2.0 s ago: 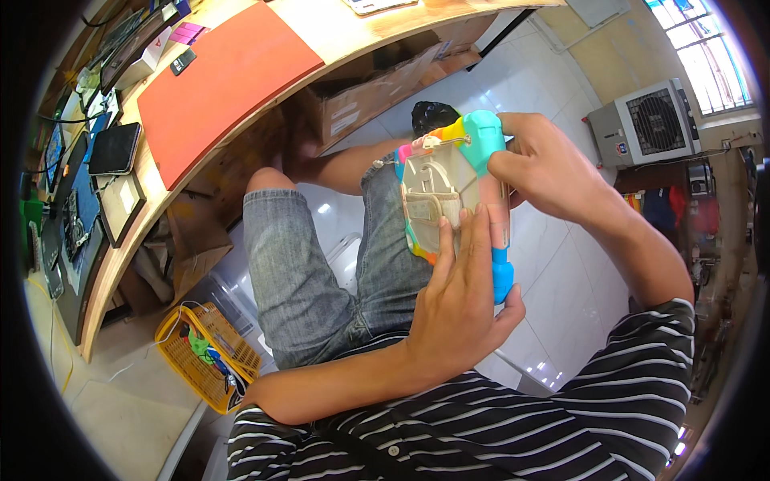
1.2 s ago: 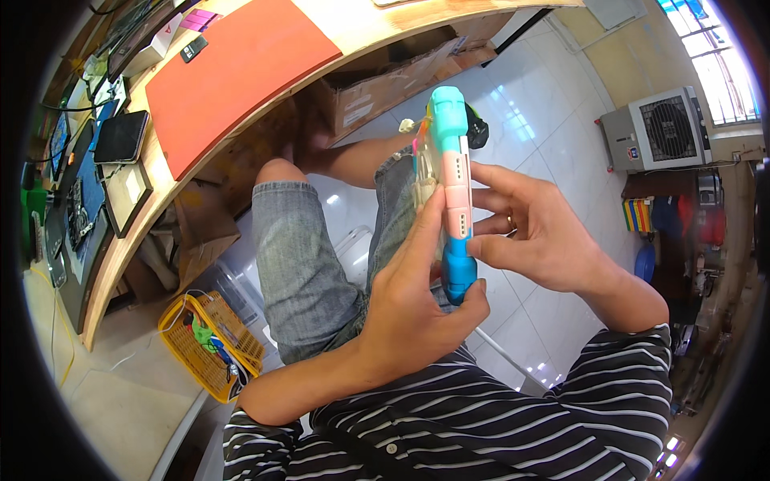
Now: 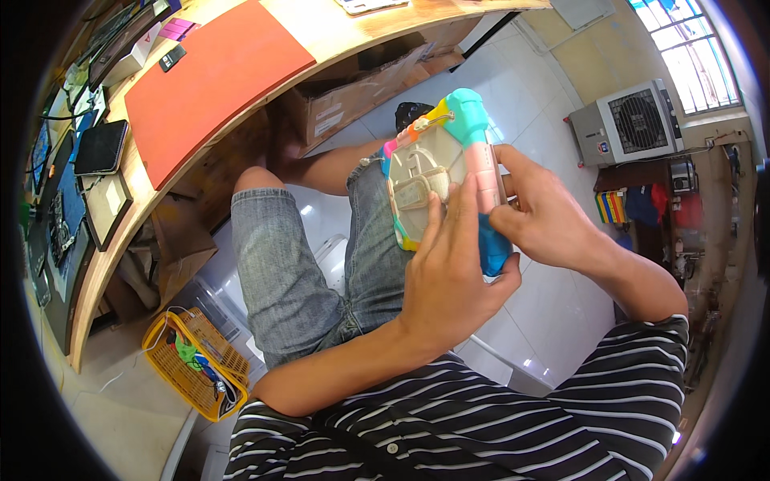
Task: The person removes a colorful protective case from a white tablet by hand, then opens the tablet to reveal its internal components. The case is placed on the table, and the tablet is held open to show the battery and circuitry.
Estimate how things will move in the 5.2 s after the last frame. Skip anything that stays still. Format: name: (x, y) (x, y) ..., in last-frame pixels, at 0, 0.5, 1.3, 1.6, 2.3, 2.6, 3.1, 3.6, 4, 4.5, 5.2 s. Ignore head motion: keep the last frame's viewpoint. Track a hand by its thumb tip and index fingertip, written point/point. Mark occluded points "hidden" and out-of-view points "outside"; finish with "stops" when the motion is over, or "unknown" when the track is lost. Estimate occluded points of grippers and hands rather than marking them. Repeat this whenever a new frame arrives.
multicolored protective tablet case: (445, 180) (341, 205) (327, 163) (335, 180) (325, 186) (339, 187) (348, 199) (351, 199) (325, 187) (339, 175) (354, 177)
white tablet with gold back: hidden (363, 203) (329, 182) hidden hidden hidden hidden hidden hidden hidden (360, 193)
white plastic case frame: hidden (364, 206) (329, 184) (338, 194) (310, 207) (311, 210) (342, 212) (343, 211) (322, 198) (342, 187) (360, 192)
left hand: (502, 255)/(466, 169) (358, 285)/(310, 197) (214, 216)/(242, 185) (228, 242)/(262, 196) (234, 246)/(270, 199) (240, 248)/(277, 203) (241, 251)/(280, 201) (242, 245)/(285, 202) (238, 225)/(282, 191) (311, 202)/(302, 182) (298, 183)/(285, 184)
right hand: (491, 208)/(482, 171) (386, 218)/(374, 190) (404, 142)/(419, 113) (407, 173)/(411, 138) (320, 204)/(332, 189) (325, 201)/(342, 186) (349, 189)/(339, 177) (351, 184)/(342, 174) (347, 176)/(327, 159) (344, 154)/(354, 127) (423, 170)/(440, 163)

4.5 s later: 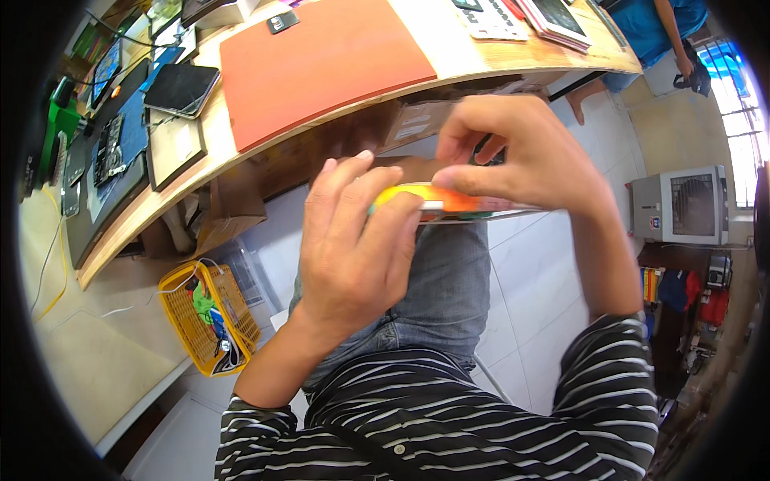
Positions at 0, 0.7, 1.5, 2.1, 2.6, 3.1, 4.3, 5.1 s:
multicolored protective tablet case: (443, 200) (453, 204) (422, 178) (423, 185) (423, 185) (393, 173) (391, 173) (394, 218)
white tablet with gold back: hidden (454, 221) (425, 201) (417, 204) (415, 207) (379, 196) (378, 194) (394, 219)
white plastic case frame: (443, 213) (455, 220) (425, 200) (417, 200) (415, 202) (397, 196) (405, 200) (603, 255)
left hand: (407, 217)/(407, 196) (399, 195)/(388, 192) (396, 177)/(385, 152) (384, 185)/(383, 171) (378, 189)/(390, 136) (353, 179)/(340, 140) (342, 150)/(355, 132) (302, 166)/(308, 148)
right hand: (453, 181)/(466, 157) (512, 214)/(529, 212) (452, 187)/(458, 174) (430, 192)/(428, 174) (428, 195)/(423, 171) (399, 191)/(407, 165) (398, 172)/(415, 157) (712, 283)/(670, 242)

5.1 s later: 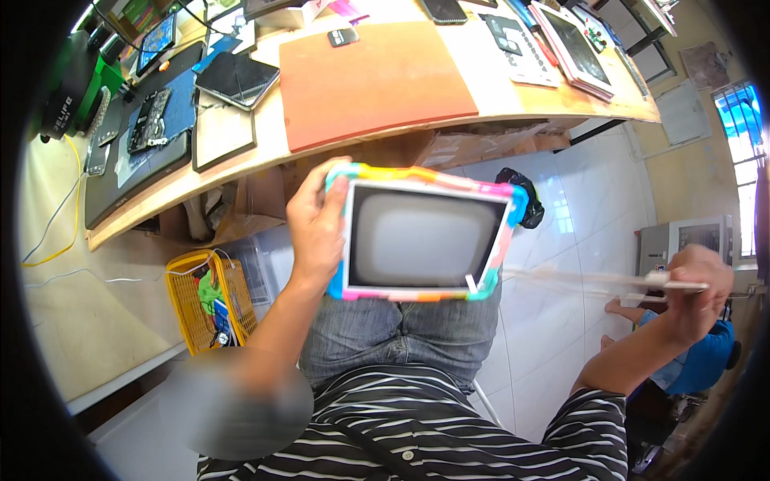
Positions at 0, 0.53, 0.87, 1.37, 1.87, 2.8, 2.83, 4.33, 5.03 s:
multicolored protective tablet case: (423, 236) (411, 264) (412, 262) (411, 263) (414, 263) (413, 281) (412, 282) (410, 292) (404, 320)
white tablet with gold back: (423, 237) (411, 264) (412, 262) (411, 263) (414, 265) (415, 284) (414, 285) (414, 297) (409, 330)
white plastic case frame: (608, 281) (480, 80) (450, 94) (457, 110) stops
left hand: (346, 175)/(351, 160) (345, 209)/(349, 200) (340, 206)/(355, 210) (345, 200)/(359, 209) (338, 200)/(358, 212) (344, 206)/(365, 234) (345, 205)/(366, 235) (374, 229)/(389, 245) (365, 284)/(385, 288)
right hand: (701, 305)/(666, 272) (443, 144)/(431, 121) (430, 135)/(420, 110) unknown

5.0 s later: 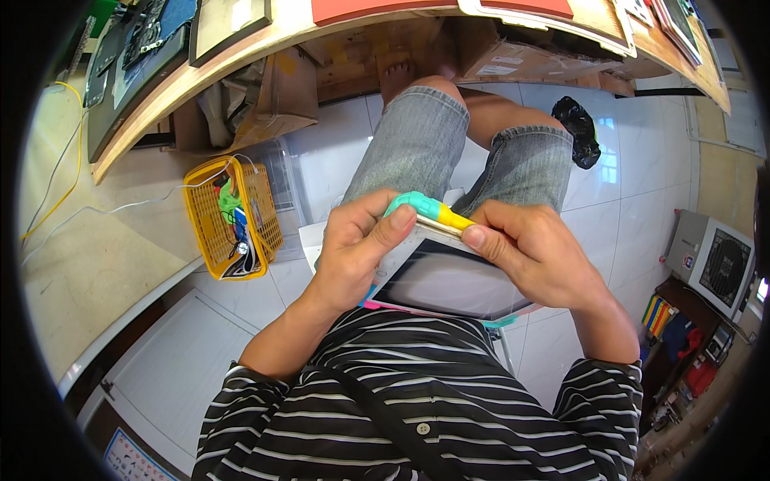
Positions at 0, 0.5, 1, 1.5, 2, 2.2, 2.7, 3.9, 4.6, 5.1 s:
multicolored protective tablet case: (448, 259) (438, 275) (439, 253) (442, 264) (445, 265) (447, 267) (528, 217) (523, 224) (576, 280) (576, 280)
white tablet with gold back: (451, 272) (451, 275) (451, 254) (452, 268) (452, 269) (453, 270) (511, 215) (623, 284) (617, 238) (587, 172)
left hand: (406, 206)/(429, 213) (401, 198)/(422, 209) (425, 163)/(439, 177) (440, 171)/(448, 184) (460, 174)/(457, 182) (466, 176)/(461, 181) (449, 155)/(454, 172) (420, 174)/(408, 165) (515, 170)/(528, 179) (539, 77)/(560, 106)
right hand: (461, 233)/(482, 243) (455, 222)/(474, 236) (454, 224)/(456, 182) (422, 231)/(452, 218) (434, 238)/(463, 229) (441, 234)/(468, 228) (546, 120)/(550, 142) (732, 252)/(708, 269) (719, 213)/(695, 230) (647, 232)/(633, 190)

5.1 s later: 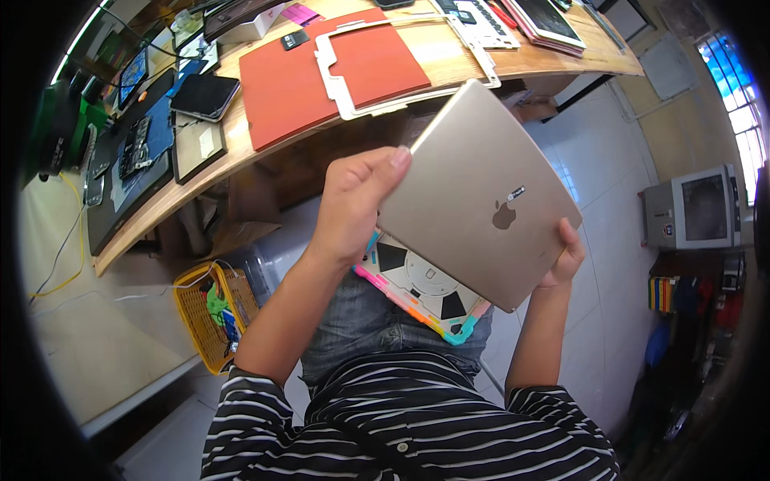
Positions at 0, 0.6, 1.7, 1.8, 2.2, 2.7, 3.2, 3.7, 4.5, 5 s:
white tablet with gold back: (481, 198) (517, 153) (476, 109) (419, 124) (413, 130) (419, 138) (426, 139) (418, 133) (481, 222) (483, 226)
left hand: (395, 148)/(428, 159) (428, 161)/(434, 124) (389, 180)/(416, 103) (387, 161)/(418, 119) (327, 120)/(369, 113) (330, 109)/(376, 104) (334, 109)/(380, 102) (324, 130)/(370, 112) (401, 177)/(442, 188) (414, 182)/(444, 201)
right hand: (574, 223)/(547, 194) (577, 219)/(559, 184) (492, 206)/(499, 169) (448, 227)/(445, 185) (491, 233)/(530, 180) (464, 233)/(454, 224) (466, 237)/(459, 227) (455, 249)/(452, 229) (580, 133)/(566, 123) (577, 135)/(562, 135)

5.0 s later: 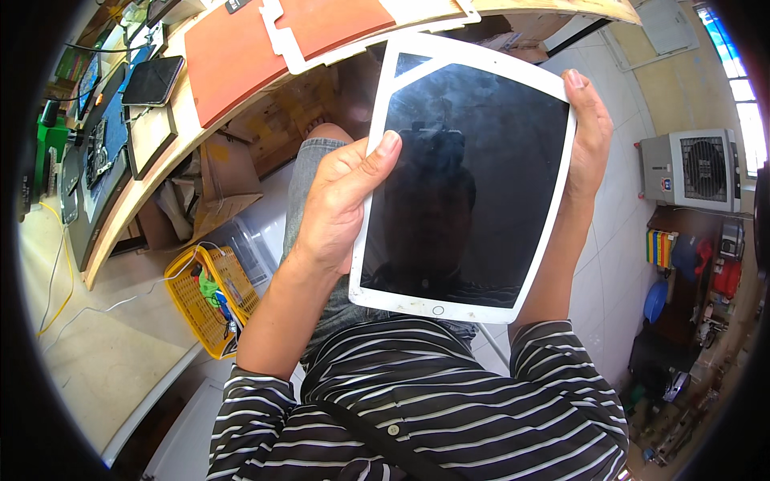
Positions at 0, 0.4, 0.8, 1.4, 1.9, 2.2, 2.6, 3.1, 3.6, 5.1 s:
white tablet with gold back: (464, 183) (466, 176) (470, 172) (467, 176) (460, 148) (474, 155) (477, 157) (475, 161) (471, 184) (448, 176)
left hand: (375, 137)/(415, 155) (389, 141)/(427, 151) (433, 180)/(436, 157) (436, 183)/(438, 158) (431, 163)/(436, 132) (403, 176)/(438, 133) (412, 186)/(441, 142) (404, 202)/(427, 162) (448, 228)/(378, 29) (432, 159)/(395, 91)
right hand: (575, 75)/(556, 76) (576, 78)/(555, 81) (588, 86)/(568, 84) (579, 85)/(576, 83) (537, 134)/(505, 122) (525, 142)/(494, 128) (528, 143)/(500, 129) (537, 145)/(515, 119) (505, 156)/(469, 140) (533, 135)/(477, 139)

